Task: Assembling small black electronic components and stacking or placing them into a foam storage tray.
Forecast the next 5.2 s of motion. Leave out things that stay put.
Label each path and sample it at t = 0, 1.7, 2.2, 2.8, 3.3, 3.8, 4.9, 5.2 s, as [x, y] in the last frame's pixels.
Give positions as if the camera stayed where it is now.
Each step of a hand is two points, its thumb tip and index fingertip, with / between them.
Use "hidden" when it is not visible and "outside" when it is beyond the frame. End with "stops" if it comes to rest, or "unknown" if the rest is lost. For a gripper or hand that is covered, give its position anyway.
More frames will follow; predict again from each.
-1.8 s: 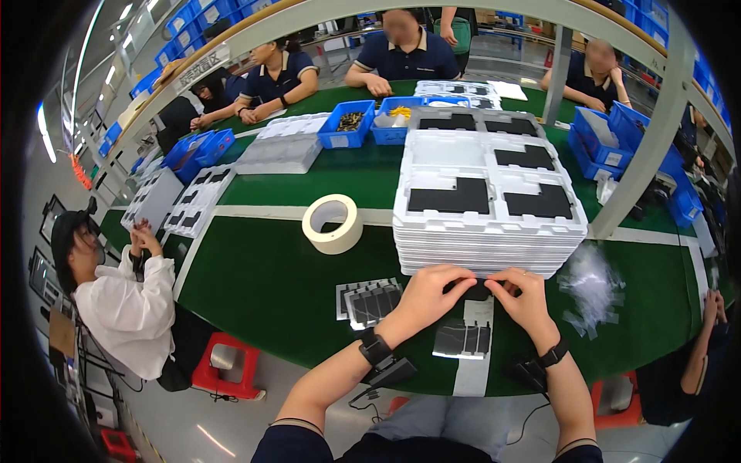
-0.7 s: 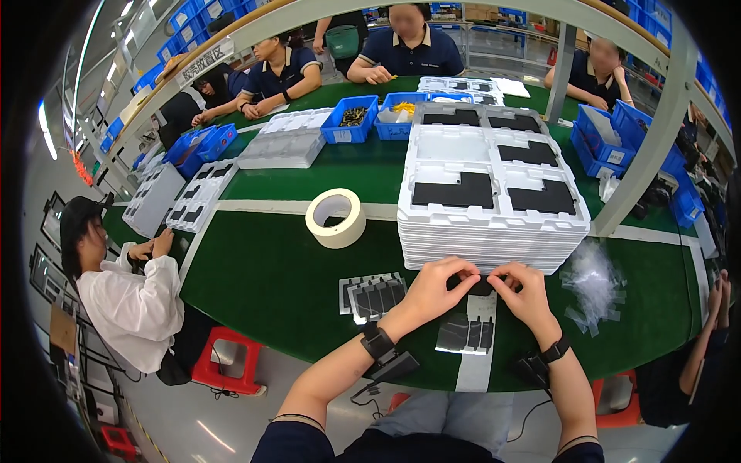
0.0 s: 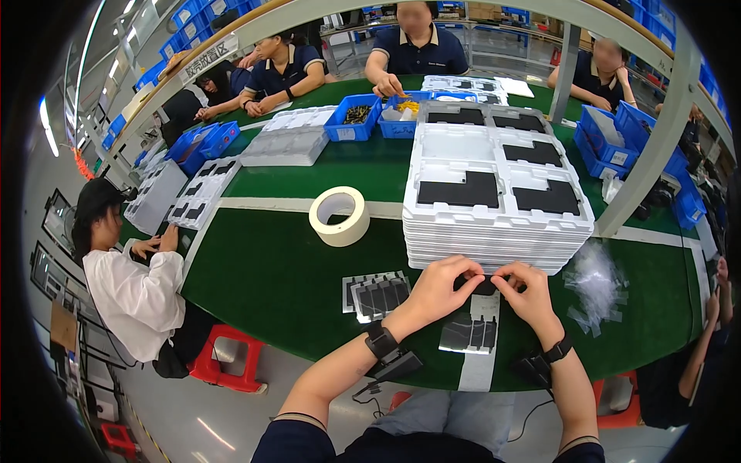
right hand: [494, 281]/[499, 275] [492, 286]/[497, 273] [487, 294]/[489, 263] [488, 293]/[487, 275] [498, 288]/[498, 272] [516, 275]/[520, 248] [540, 300]/[523, 268] [540, 299]/[523, 267]

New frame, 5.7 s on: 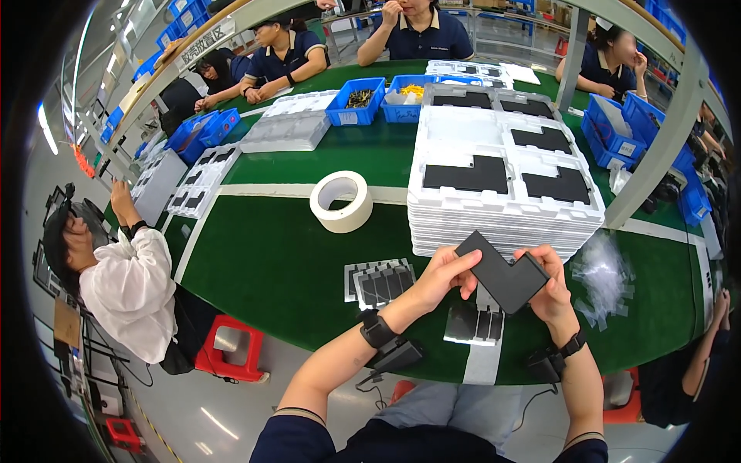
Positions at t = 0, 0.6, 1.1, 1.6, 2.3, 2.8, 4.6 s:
right hand: [551, 284]/[528, 250] [550, 292]/[512, 254] [552, 293]/[516, 258] [551, 295]/[516, 262] [552, 291]/[512, 261] stops

